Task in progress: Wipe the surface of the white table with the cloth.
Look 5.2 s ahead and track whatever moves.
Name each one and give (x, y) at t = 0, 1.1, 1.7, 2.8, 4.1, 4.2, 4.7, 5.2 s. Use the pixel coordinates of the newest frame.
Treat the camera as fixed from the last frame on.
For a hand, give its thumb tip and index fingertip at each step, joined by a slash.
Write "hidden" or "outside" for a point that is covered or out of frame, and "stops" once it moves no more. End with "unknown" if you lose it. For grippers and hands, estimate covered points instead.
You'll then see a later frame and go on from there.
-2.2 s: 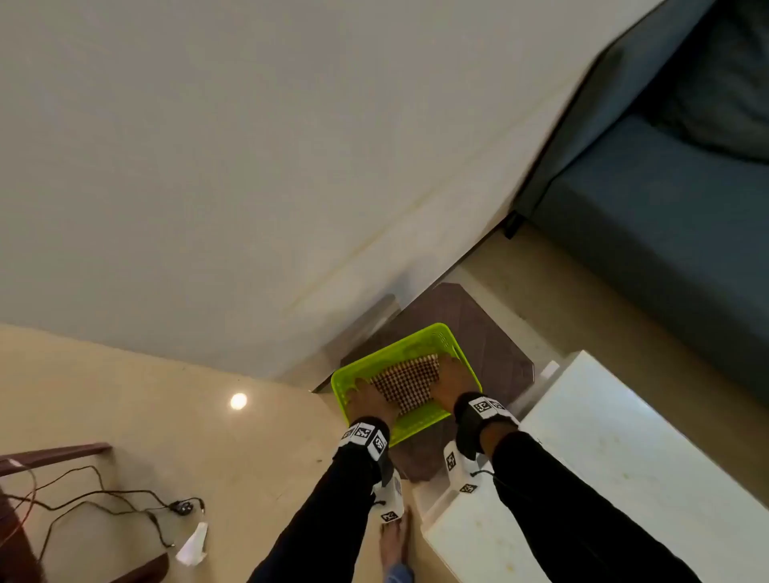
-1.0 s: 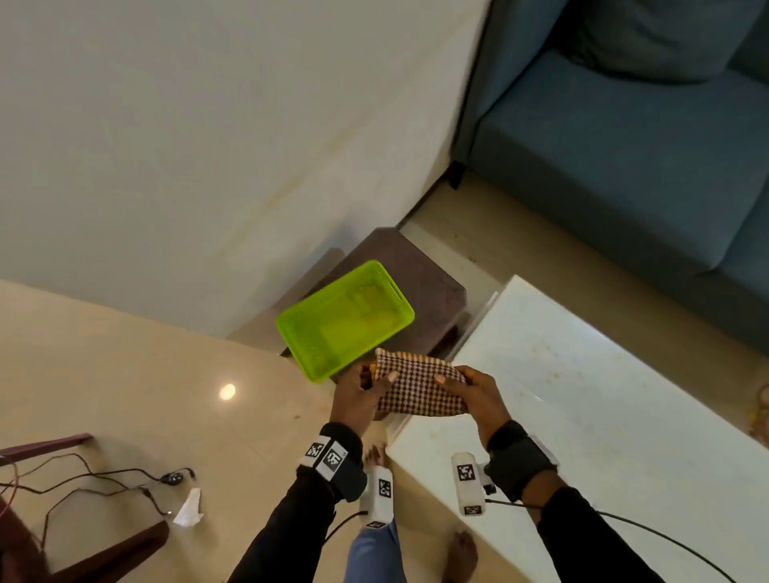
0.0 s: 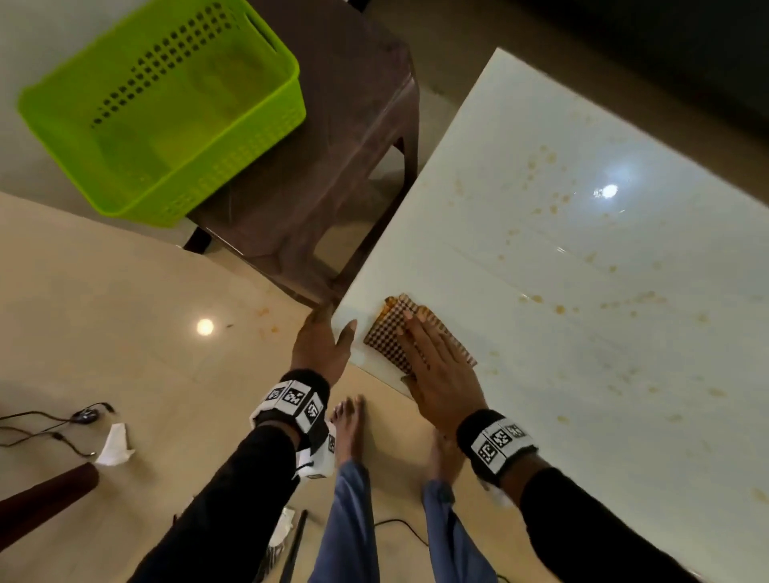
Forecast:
brown checkered cloth: (408, 335) (368, 325) (415, 254) (369, 344) (440, 198) (433, 224) (422, 222) (438, 234)
left hand: (354, 322)/(334, 301) (300, 266)/(343, 309) (327, 265)/(345, 308) (338, 277)/(341, 319) (339, 344)/(338, 286) (340, 343)/(340, 284) (345, 345)/(342, 289) (342, 348)/(339, 308)
right hand: (407, 376)/(406, 330) (341, 376)/(338, 324) (382, 289)/(388, 245) (351, 392)/(343, 338) (411, 221)/(432, 184) (396, 242)/(424, 206) (381, 237)/(415, 201) (395, 237)/(435, 211)

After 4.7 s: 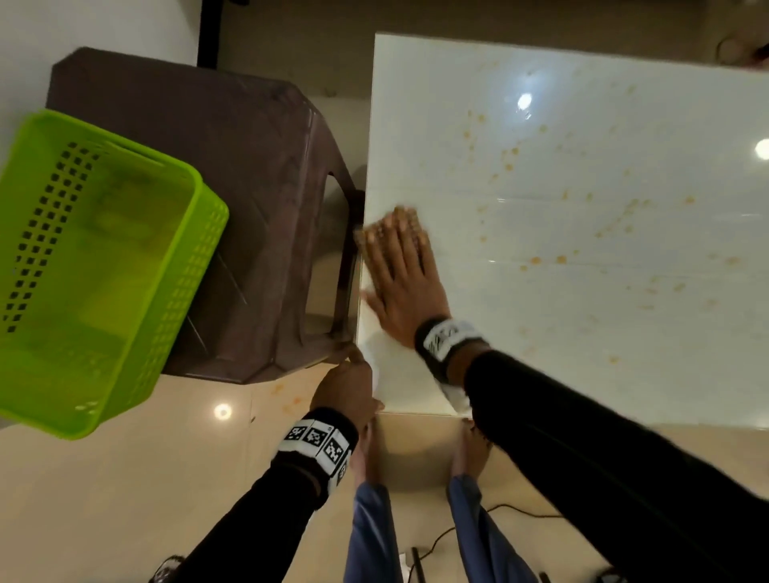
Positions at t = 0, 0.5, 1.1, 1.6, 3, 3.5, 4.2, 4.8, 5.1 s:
brown checkered cloth: (393, 248) (414, 251) (442, 313) (419, 276) (489, 293) (481, 333) (482, 358) (523, 301) (519, 283)
left hand: (380, 402)/(347, 347) (379, 406)/(355, 367) (373, 402)/(361, 374) (375, 406)/(360, 372) (398, 316)/(400, 241) (399, 327)/(397, 245) (393, 342)/(400, 241) (390, 298)/(404, 243) (391, 305)/(404, 242)
right hand: (360, 283)/(375, 230) (375, 276)/(399, 229) (409, 347)/(425, 297) (392, 312)/(405, 261) (455, 319)/(476, 275) (444, 356)/(467, 314) (461, 393)/(469, 347) (489, 328)/(505, 284) (495, 312)/(511, 268)

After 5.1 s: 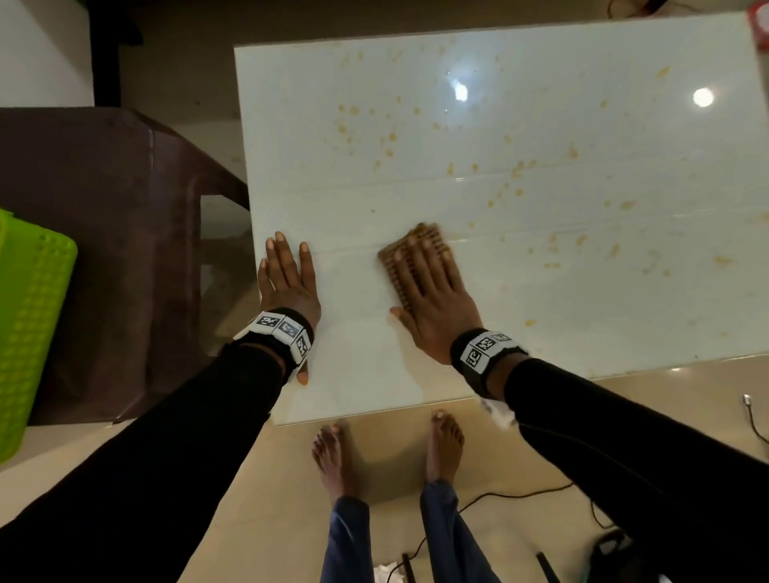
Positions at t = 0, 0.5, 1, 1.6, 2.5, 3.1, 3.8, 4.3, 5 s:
brown checkered cloth: (417, 266) (425, 273) (438, 346) (463, 337) (484, 259) (474, 287) (496, 257) (515, 283) (509, 336)
left hand: (301, 312)/(298, 246) (293, 286)/(293, 246) (297, 304)/(292, 247) (353, 357)/(346, 234) (367, 283)/(374, 225) (369, 307)/(373, 230) (372, 319)/(375, 230) (368, 319)/(374, 229) (473, 349)/(427, 222)
right hand: (398, 298)/(408, 252) (401, 308)/(412, 261) (408, 378)/(423, 331) (438, 372)/(450, 325) (454, 286)/(470, 242) (451, 326)/(462, 277) (463, 285)/(487, 243) (484, 311)/(504, 267) (483, 371)/(499, 322)

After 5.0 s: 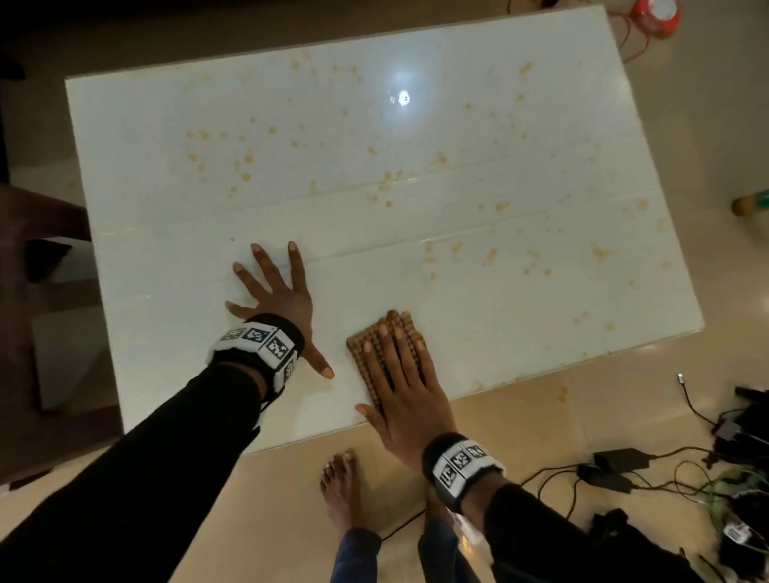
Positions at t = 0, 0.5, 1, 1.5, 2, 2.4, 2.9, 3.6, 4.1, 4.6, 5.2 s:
brown checkered cloth: (387, 355) (417, 350) (409, 350) (387, 267) (381, 269) (394, 304) (404, 310) (453, 359) (447, 319) (414, 245) (394, 206)
left hand: (339, 376)/(283, 244) (356, 378)/(281, 249) (353, 374)/(277, 248) (329, 348)/(276, 249) (308, 314)/(274, 249) (323, 336)/(277, 251) (342, 361)/(277, 252) (356, 372)/(278, 247) (325, 343)/(277, 248) stops
right hand: (361, 395)/(374, 341) (393, 391)/(401, 336) (388, 397)/(393, 341) (358, 309)/(378, 256) (348, 307)/(368, 257) (365, 339)/(382, 290) (374, 342)/(393, 291) (429, 400)/(441, 346) (419, 360)/(432, 306) (383, 281)/(403, 229) (352, 236)/(380, 190)

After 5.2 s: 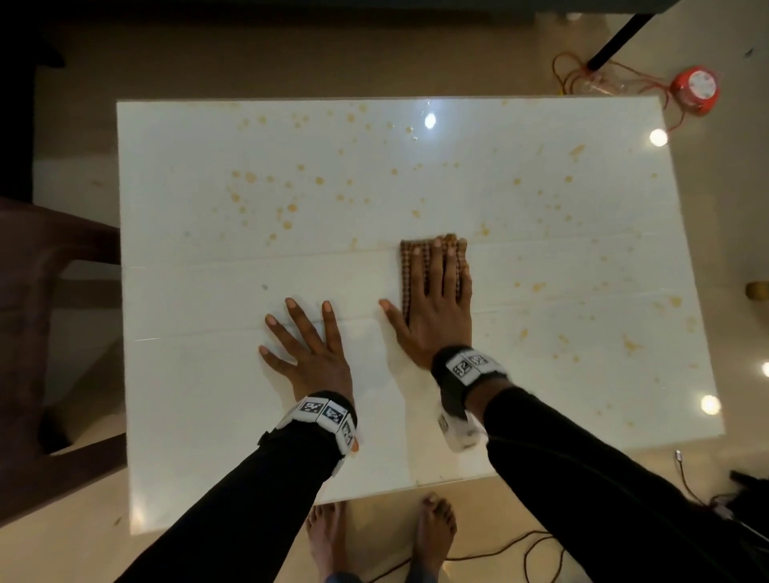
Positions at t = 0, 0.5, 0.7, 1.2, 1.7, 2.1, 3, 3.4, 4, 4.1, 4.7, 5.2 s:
brown checkered cloth: (434, 274) (477, 276) (485, 338) (504, 280) (507, 273) (510, 329) (572, 395) (581, 389) (558, 344) (551, 330) (531, 268) (571, 254)
left hand: (344, 394)/(316, 306) (342, 392)/(316, 306) (341, 387)/(316, 302) (409, 402)/(366, 296) (398, 381)/(373, 291) (401, 391)/(374, 293) unknown
right hand: (388, 299)/(422, 254) (438, 300)/(463, 256) (447, 364)/(475, 314) (469, 307)/(496, 262) (471, 301)/(497, 256) (481, 364)/(492, 314) (537, 421)/(557, 377) (548, 418)/(567, 373) (518, 379)/(543, 327) (514, 368)/(539, 316) (490, 299)/(516, 251) (525, 277)/(556, 237)

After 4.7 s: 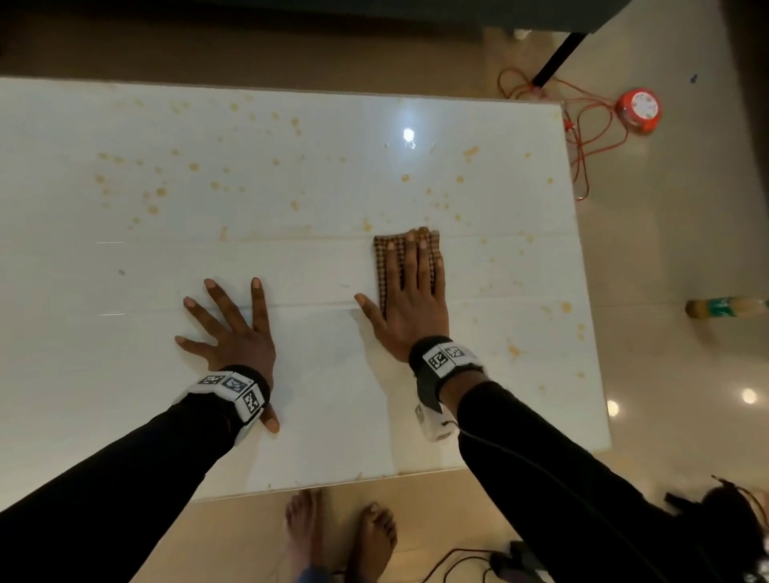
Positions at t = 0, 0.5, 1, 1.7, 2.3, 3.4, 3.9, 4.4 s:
brown checkered cloth: (407, 266) (449, 254) (471, 260) (490, 322) (455, 382) (481, 376) (500, 378) (515, 393)
right hand: (363, 296)/(396, 249) (402, 275)/(438, 236) (425, 281)/(458, 241) (453, 346)/(478, 305) (423, 410)/(445, 363) (449, 406)/(475, 360) (462, 406)/(490, 360) (479, 421)/(504, 373)

